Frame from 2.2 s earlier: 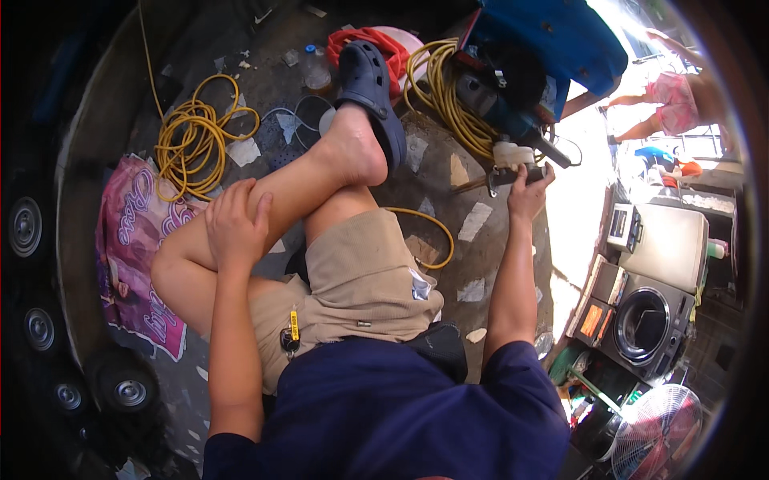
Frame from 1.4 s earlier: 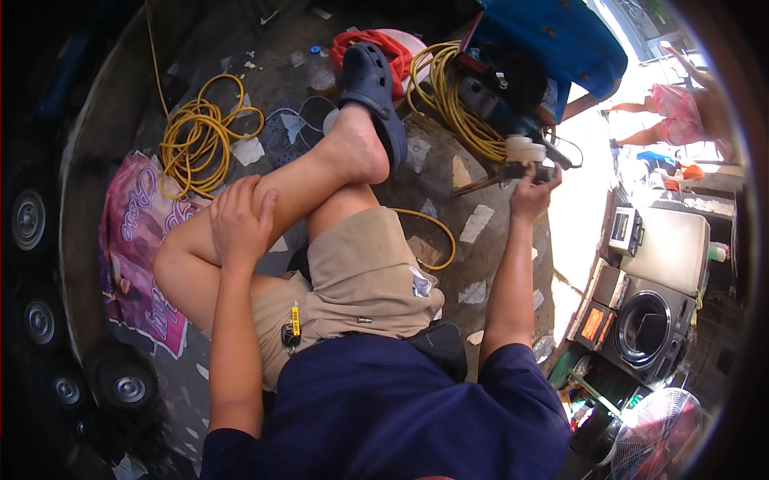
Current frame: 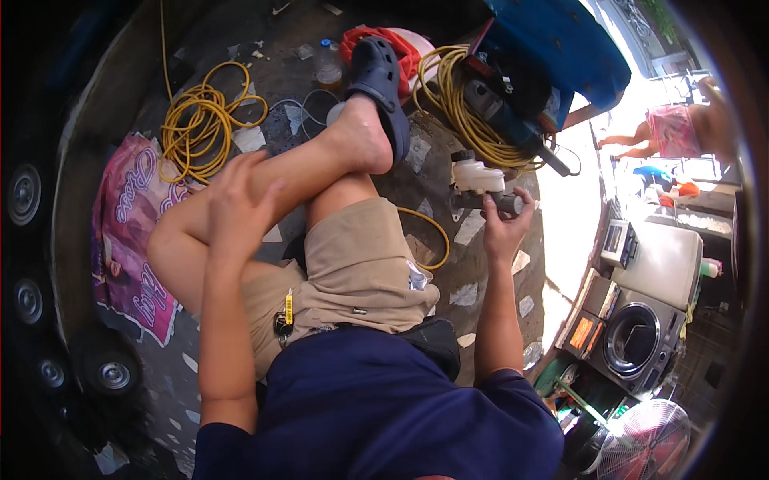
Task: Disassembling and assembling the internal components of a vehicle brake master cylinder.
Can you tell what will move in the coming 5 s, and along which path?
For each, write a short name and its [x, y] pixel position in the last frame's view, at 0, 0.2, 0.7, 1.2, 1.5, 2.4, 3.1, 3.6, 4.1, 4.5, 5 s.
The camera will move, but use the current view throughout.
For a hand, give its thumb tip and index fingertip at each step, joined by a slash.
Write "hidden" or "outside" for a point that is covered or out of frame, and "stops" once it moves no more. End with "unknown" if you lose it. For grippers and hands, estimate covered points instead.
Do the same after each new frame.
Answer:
brake master cylinder with white reservoir: [483, 190] [498, 190] [515, 176] [509, 175] [510, 184] [537, 206] [549, 200] [523, 192] [546, 203] [541, 203] [537, 203]
left hand: [279, 183]/[262, 155] [260, 187]/[241, 167] [271, 175]/[253, 159] [263, 180]/[246, 163] [351, 193]/[341, 163] [403, 158]/[398, 133] unknown
right hand: [492, 195]/[516, 187] [500, 198]/[525, 193] [520, 179]/[539, 163] [516, 181]/[528, 166] [517, 193]/[528, 178] [515, 201]/[536, 205] [528, 190]/[539, 195] [515, 188]/[527, 191] [523, 193]/[535, 197] stops

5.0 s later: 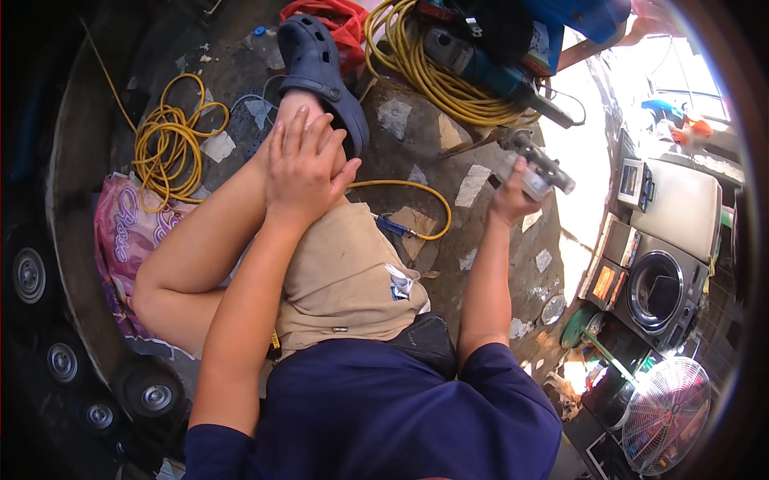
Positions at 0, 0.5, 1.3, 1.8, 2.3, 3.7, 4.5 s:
brake master cylinder with white reservoir: [536, 168] [534, 157] [496, 207] [466, 224] [465, 222] [515, 155] [513, 171]
left hand: [353, 160]/[341, 133] [352, 161]/[340, 134] [460, 267]/[441, 186] [430, 253]/[416, 207] [387, 245]/[411, 228] [281, 168]/[276, 144] [305, 170]/[281, 148]
right hand: [518, 155]/[531, 160] [516, 145]/[524, 150] [526, 210]/[497, 171] [519, 201]/[462, 168] [511, 192]/[458, 176] [504, 150]/[521, 152] [531, 170]/[521, 163]

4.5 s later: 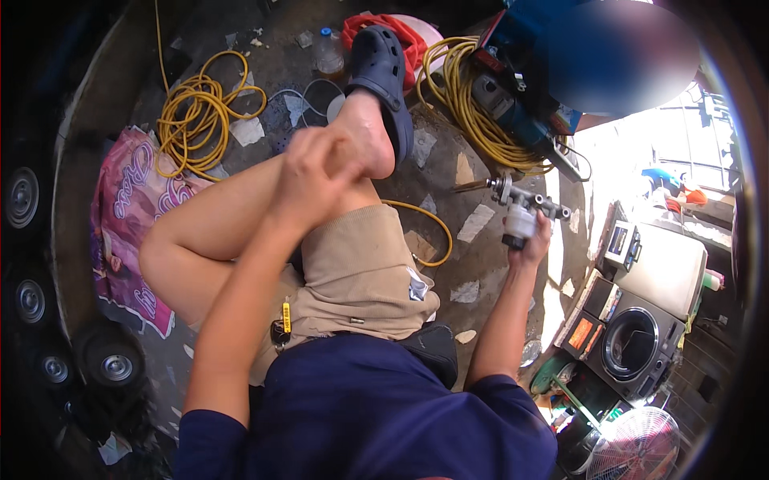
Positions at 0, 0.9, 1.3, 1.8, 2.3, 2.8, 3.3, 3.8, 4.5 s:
brake master cylinder with white reservoir: [524, 209] [450, 278] [431, 295] [414, 306] [367, 312] [373, 309] stops
metal piston with black seal: hidden [359, 309] [385, 344] [399, 364] [385, 336] [390, 344] [394, 344] [391, 344] [386, 335]
left hand: [365, 164]/[346, 138] [364, 309]/[352, 297] [401, 345]/[361, 315] [429, 382]/[411, 330] [409, 364]/[394, 322] [407, 354]/[401, 315] [406, 356]/[402, 313] [407, 356]/[402, 311] [408, 350]/[407, 311]
right hand: [540, 210]/[532, 204] [500, 257]/[472, 234] [476, 257]/[415, 228] [456, 268]/[413, 245] [407, 307]/[421, 288] [377, 347]/[390, 326] [379, 343]/[395, 324] [388, 347]/[389, 326] [398, 341]/[388, 332]

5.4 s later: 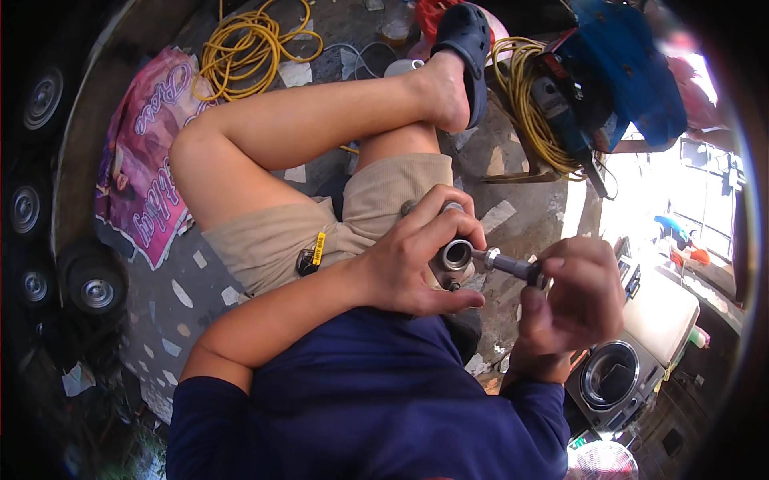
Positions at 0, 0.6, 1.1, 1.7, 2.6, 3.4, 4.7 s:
brake master cylinder with white reservoir: [449, 250] [445, 254] [440, 251] [439, 248] [429, 250] [224, 154] [506, 190]
metal piston with black seal: [511, 265] [506, 243] [510, 241] [506, 250] hidden hidden hidden
left hand: [474, 302]/[477, 243] [486, 282]/[489, 230] [482, 287]/[473, 231] [481, 286]/[463, 232] [430, 313]/[455, 225] [289, 178]/[238, 146] [484, 159]/[499, 173]
right hand: [524, 278]/[547, 253] [543, 240]/[531, 218] [544, 231]/[529, 210] [537, 231]/[521, 215] [447, 269]/[456, 238] [472, 194]/[474, 173] [539, 249]/[525, 209]

